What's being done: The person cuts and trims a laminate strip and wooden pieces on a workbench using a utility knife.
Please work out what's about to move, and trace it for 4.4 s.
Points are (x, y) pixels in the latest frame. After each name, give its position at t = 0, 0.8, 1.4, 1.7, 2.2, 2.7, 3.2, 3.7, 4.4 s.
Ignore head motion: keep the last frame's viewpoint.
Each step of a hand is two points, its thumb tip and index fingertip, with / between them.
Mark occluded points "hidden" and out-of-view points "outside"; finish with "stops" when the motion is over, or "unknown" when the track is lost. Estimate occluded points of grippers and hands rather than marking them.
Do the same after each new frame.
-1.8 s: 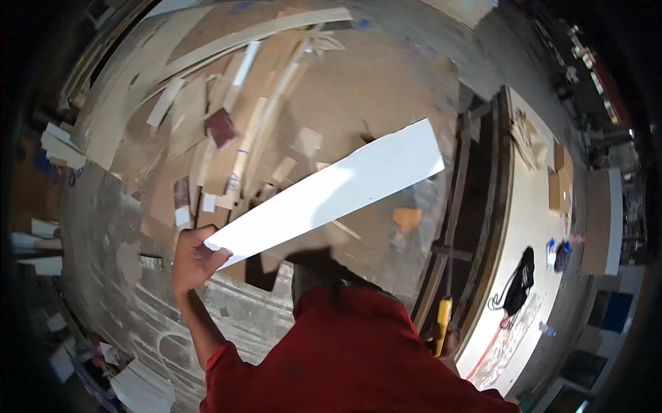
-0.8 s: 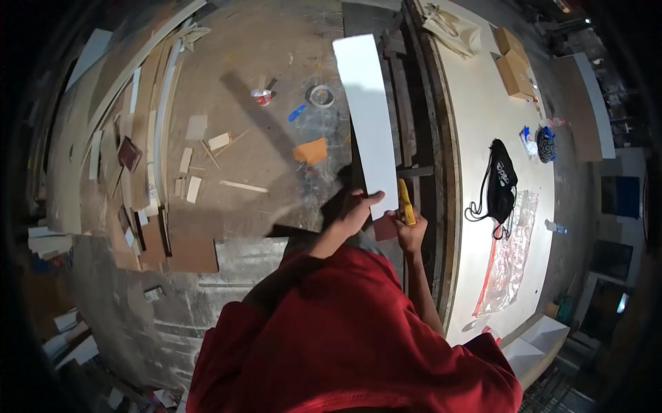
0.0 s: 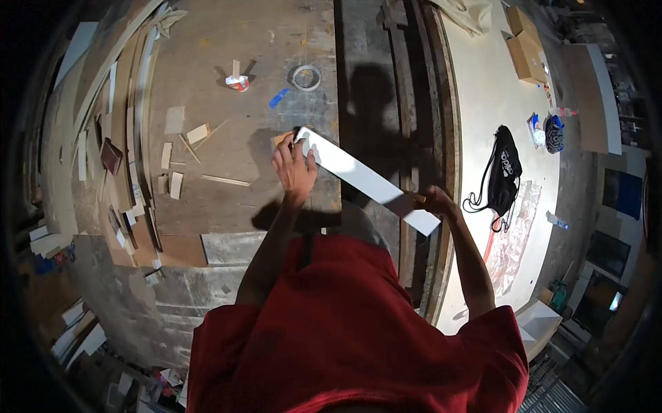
long white laminate strip: (366, 181) (372, 178) (323, 180) (290, 184) stops
yellow-handled hand saw: (414, 196) (413, 150) (449, 160) (395, 166) (365, 170) (386, 178) (356, 176) (353, 172) (359, 180)
left hand: (312, 152)/(303, 140) (334, 171)/(323, 164) (261, 172)/(252, 179) (231, 174)/(222, 174) (335, 163)/(330, 158) (329, 160)/(326, 154) (332, 158)/(326, 149) (336, 169)/(327, 150) (330, 157)/(325, 150)
right hand: (413, 206)/(416, 200) (413, 164)/(419, 163) (435, 171)/(436, 176) (384, 172)/(389, 179) (360, 176)/(360, 179) (391, 187)/(386, 199) (355, 183)/(354, 192) (349, 184)/(349, 190) (356, 192)/(355, 198)

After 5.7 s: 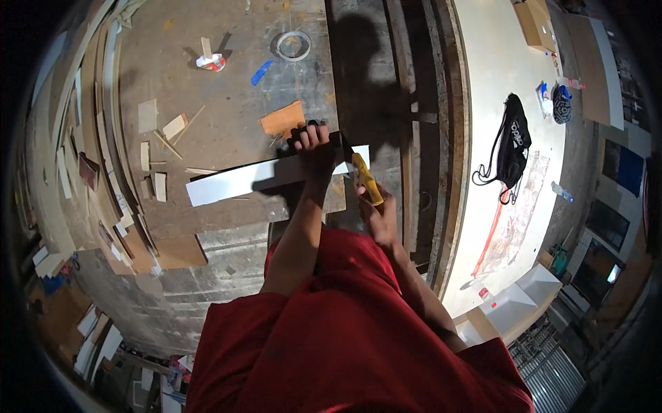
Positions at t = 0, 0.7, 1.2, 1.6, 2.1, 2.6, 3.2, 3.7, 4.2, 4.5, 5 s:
long white laminate strip: (277, 172) (277, 170) (281, 171) (279, 172) (279, 172) (281, 171) (341, 136) (372, 154) (378, 182) (378, 178) (390, 168)
yellow-handled hand saw: (362, 172) (360, 170) (392, 170) (371, 186) (385, 185) (374, 174) (405, 149) (410, 154) (388, 161) (393, 152) (403, 142)
left hand: (328, 135)/(323, 131) (328, 134)/(322, 130) (325, 135)/(323, 129) (331, 134)/(323, 128) (327, 134)/(322, 130) (342, 155)/(335, 147) (361, 105)/(345, 98) (353, 128)/(338, 119) (318, 144)/(314, 142) (319, 144)/(316, 142) (336, 144)/(332, 145)
right hand: (359, 190)/(358, 193) (357, 193)/(357, 190) (388, 186)/(384, 194) (369, 204)/(366, 209) (385, 203)/(380, 206) (362, 170)/(364, 176) (392, 167)/(396, 160) (403, 176)/(407, 169) (394, 171)/(394, 163) (396, 166)/(399, 159) (406, 157)/(410, 146)

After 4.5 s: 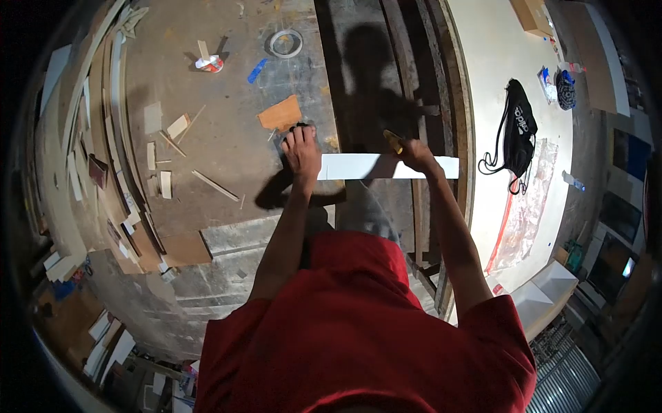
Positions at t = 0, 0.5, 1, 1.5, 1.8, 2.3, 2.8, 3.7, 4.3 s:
long white laminate strip: (376, 166) (388, 155) (393, 154) (398, 152) (397, 151) (392, 156) (403, 157) (399, 144) (390, 152)
yellow-handled hand saw: (392, 140) (402, 130) (410, 128) (408, 129) (415, 127) (394, 132) (412, 122) (376, 158) (359, 158)
left hand: (314, 134)/(311, 132) (331, 133)/(327, 133) (340, 140)/(329, 142) (338, 125)/(333, 128) (338, 129)/(333, 132) (332, 130)/(327, 133) (322, 135)/(321, 131) stops
right hand: (396, 155)/(399, 148) (406, 146)/(410, 135) (416, 141)/(418, 135) (416, 138)/(416, 133) (417, 136)/(419, 132) (402, 143)/(408, 141) (409, 139)/(410, 136) (387, 170)/(380, 175) (358, 172)/(358, 175)

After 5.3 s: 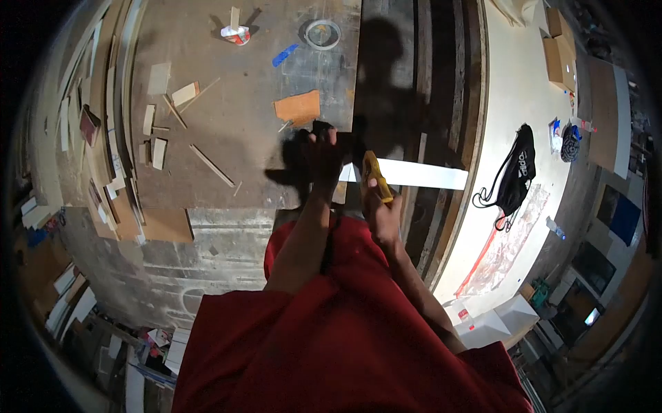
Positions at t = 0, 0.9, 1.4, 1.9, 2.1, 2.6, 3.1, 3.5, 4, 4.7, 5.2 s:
long white laminate strip: (399, 172) (393, 170) (382, 167) (379, 167) (393, 174) (412, 171) (417, 174) (414, 166) (417, 163) (428, 125) (294, 163)
yellow-handled hand saw: (373, 171) (374, 169) (395, 163) (370, 145) (374, 145) (388, 130) (416, 122) (419, 119) (423, 112) (513, 150) (436, 186)
small white square offcut: hidden hidden hidden hidden hidden (347, 165) (349, 163) (257, 134) (166, 111) stops
left hand: (340, 143)/(333, 132) (336, 141)/(333, 131) (333, 141)/(331, 130) (334, 139)/(334, 130) (333, 139)/(334, 130) (338, 138)/(335, 132) (358, 173)/(346, 155) (326, 162)/(316, 153) (193, 120)/(185, 120) (435, 123)/(422, 91) (336, 163)/(347, 149)
right hand: (371, 180)/(366, 192) (373, 177)/(367, 190) (389, 189)/(386, 183) (362, 161)/(371, 153) (366, 160)/(375, 156) (385, 149)/(395, 146) (407, 131)/(415, 139) (413, 128)/(414, 136) (417, 124)/(419, 130) (522, 160)/(506, 164) (434, 187)/(428, 195)

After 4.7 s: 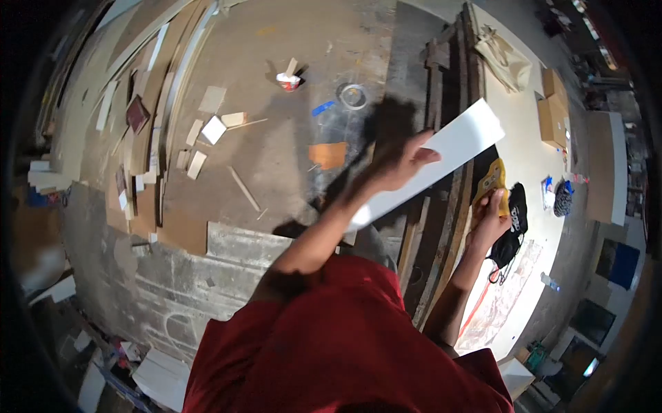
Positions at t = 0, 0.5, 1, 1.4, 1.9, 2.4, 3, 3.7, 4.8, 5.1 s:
long white laminate strip: (429, 165) (319, 198) (325, 192) (321, 191) (323, 189) (317, 210) (319, 188) (320, 191) (318, 196) (319, 196)
yellow-handled hand saw: (492, 183) (435, 225) (410, 204) (417, 200) (390, 190) (383, 206) (388, 193) (387, 196) (421, 211) (419, 212)
left hand: (434, 161)/(426, 142) (354, 202)/(363, 192) (367, 180)/(365, 175) (368, 186)/(362, 184) (361, 202)/(355, 185) (336, 226)/(335, 200) (361, 190)/(357, 179) (352, 172)/(353, 170) (358, 188)/(359, 184) (357, 191)/(359, 187)
right hand: (499, 189)/(488, 195) (433, 225)/(428, 233) (406, 208)/(403, 213) (419, 203)/(415, 217) (386, 196)/(383, 202) (380, 216)/(379, 220) (383, 197)/(384, 206) (384, 203)/(382, 210) (428, 216)/(419, 230) (420, 216)/(413, 226)

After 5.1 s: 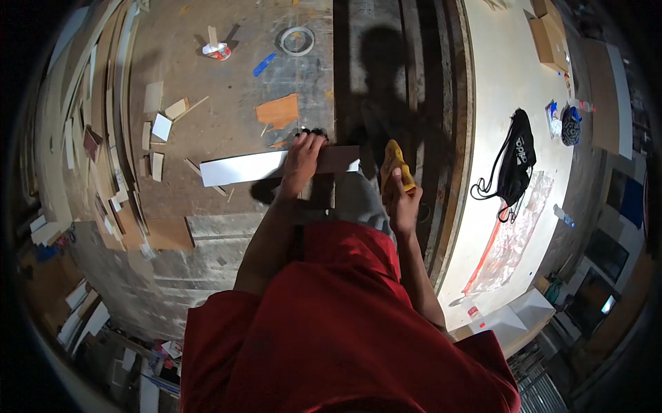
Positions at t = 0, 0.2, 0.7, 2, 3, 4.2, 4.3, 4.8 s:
yellow-handled hand saw: (394, 164) (382, 155) (363, 156) (351, 160) (349, 162) (351, 164) (350, 165) (356, 176)
left hand: (321, 148)/(322, 143) (326, 145)/(322, 144) (324, 145)/(320, 144) (323, 142)/(320, 136) (324, 133)/(320, 135) (333, 174)/(323, 146) (335, 175)/(324, 143) (328, 148)/(327, 137)
right hand: (396, 169)/(390, 182) (372, 164)/(374, 165) (359, 163)/(358, 168) (344, 168)/(343, 177) (343, 171)/(343, 185) (348, 171)/(345, 185) (348, 173)/(346, 185) (353, 192)/(352, 194)

